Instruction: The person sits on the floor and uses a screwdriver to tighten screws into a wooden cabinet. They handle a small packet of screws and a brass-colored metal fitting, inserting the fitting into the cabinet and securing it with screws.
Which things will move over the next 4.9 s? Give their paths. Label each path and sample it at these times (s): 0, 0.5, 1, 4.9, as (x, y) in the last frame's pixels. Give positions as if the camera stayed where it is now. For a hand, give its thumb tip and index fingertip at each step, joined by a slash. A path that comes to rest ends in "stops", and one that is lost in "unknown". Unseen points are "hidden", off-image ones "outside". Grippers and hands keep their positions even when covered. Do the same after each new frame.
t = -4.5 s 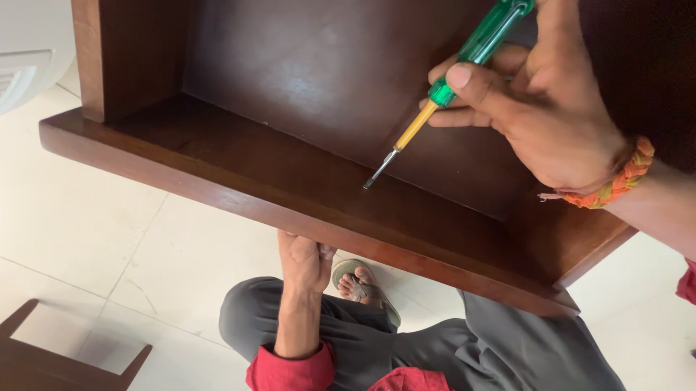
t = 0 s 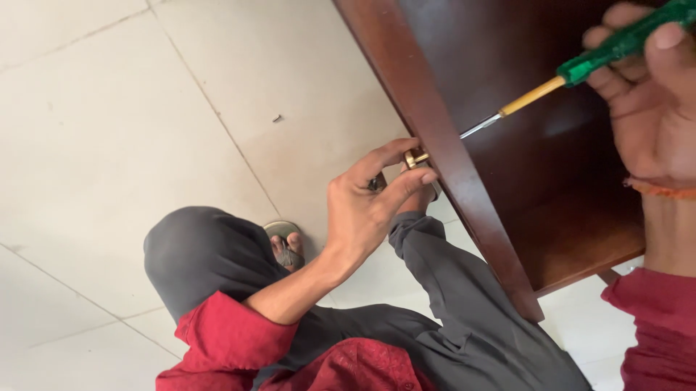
green and yellow screwdriver: (572, 74) (579, 81) (591, 78) hidden
cardboard packet of screws: (375, 182) (381, 182) (380, 182) (393, 179)
right hand: (664, 48)/(651, 34) (692, 29)/(681, 23) outside unknown

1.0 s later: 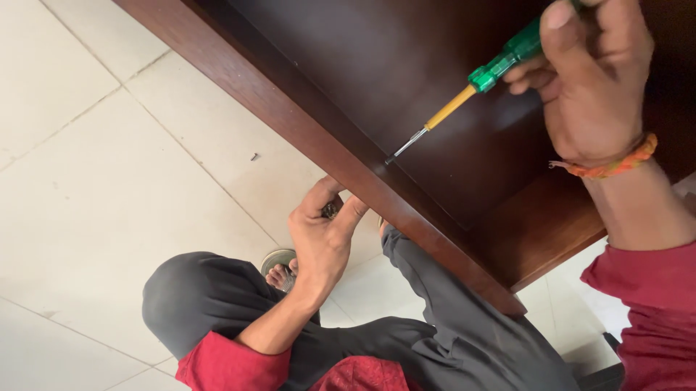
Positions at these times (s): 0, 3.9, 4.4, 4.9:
brass knob fitting: hidden (350, 186) (349, 187) (367, 185)
left hand: (365, 195)/(358, 178) (361, 199)/(340, 170) (363, 201)/(339, 173) (361, 197)/(360, 168)

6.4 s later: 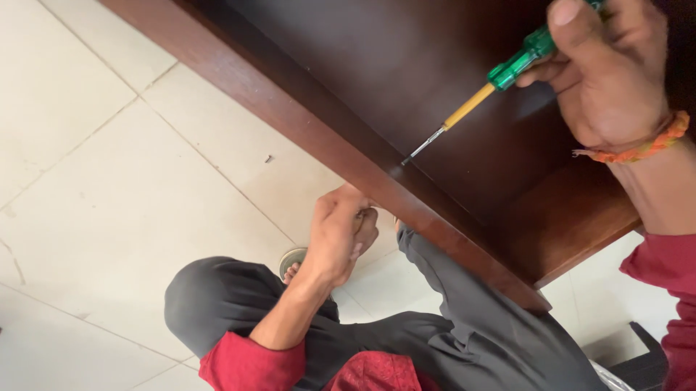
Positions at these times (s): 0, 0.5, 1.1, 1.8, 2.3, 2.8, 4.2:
green and yellow screwdriver: (500, 78) (505, 83) (520, 83) (518, 76) (539, 64) (533, 72) (512, 102)
left hand: (366, 188)/(381, 191) (377, 186)/(387, 181) (380, 190)/(385, 192) (367, 206)/(363, 210) (357, 207)/(363, 219) (356, 205)/(362, 198) (380, 224)/(376, 228)
right hand: (565, 18)/(563, 26) (572, 23)/(568, 37) (559, 45)/(565, 18) (528, 95)/(531, 59) (530, 96)/(558, 33) (540, 99)/(558, 48) (504, 125)/(543, 96)

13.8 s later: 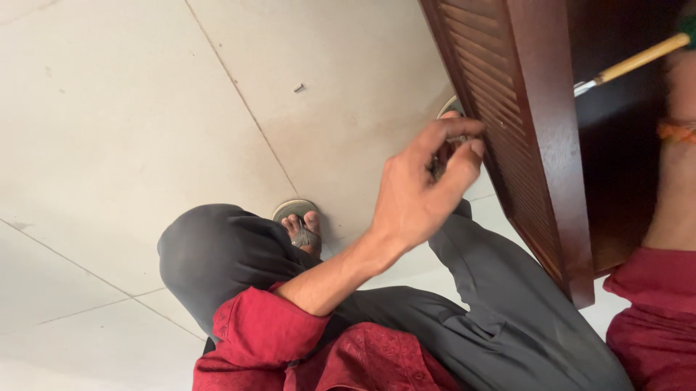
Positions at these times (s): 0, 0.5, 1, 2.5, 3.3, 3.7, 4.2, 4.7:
green and yellow screwdriver: hidden outside hidden (305, 193) stops
brass knob fitting: hidden hidden (377, 150) (221, 123) (217, 120) (166, 132) (174, 121) (222, 154)
cardboard packet of screws: (444, 159) (453, 181) hidden (254, 180) (253, 180) (213, 193) (222, 174) (285, 197)
left hand: (472, 149)/(474, 129) (477, 182)/(483, 148) (349, 144)/(389, 134) (172, 126)/(248, 89) (167, 123)/(246, 88) (115, 135)/(188, 97) (141, 127)/(202, 109) (222, 162)/(236, 137)

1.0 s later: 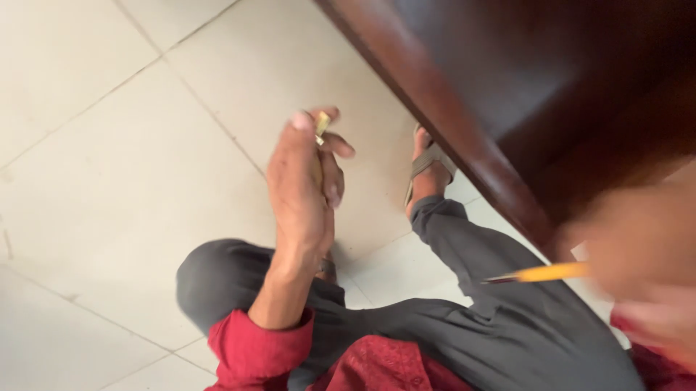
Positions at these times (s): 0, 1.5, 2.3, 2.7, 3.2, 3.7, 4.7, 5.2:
green and yellow screwdriver: (576, 269) (279, 182) (279, 182) (279, 182) (279, 182) (279, 182) hidden hidden
brass knob fitting: (322, 125) (192, 119) (190, 120) (151, 132) (157, 126) (196, 144) (262, 173) (264, 175)
cardboard packet of screws: hidden (225, 163) (225, 164) (193, 177) (199, 164) (252, 173) (291, 146) (283, 149)
left hand: (294, 119)/(332, 114) (154, 125)/(209, 91) (150, 125)/(209, 93) (112, 138)/(164, 103) (132, 134)/(177, 113) (196, 149)/(205, 128) (292, 171)/(287, 118) (291, 173)/(286, 115)
right hand: (522, 227)/(526, 190) (463, 103)/(451, 88) (439, 233)/(430, 213) (267, 146)/(267, 131) (263, 99)/(276, 94) (279, 164)/(277, 148) (313, 132)/(331, 110) (287, 165)/(279, 140)

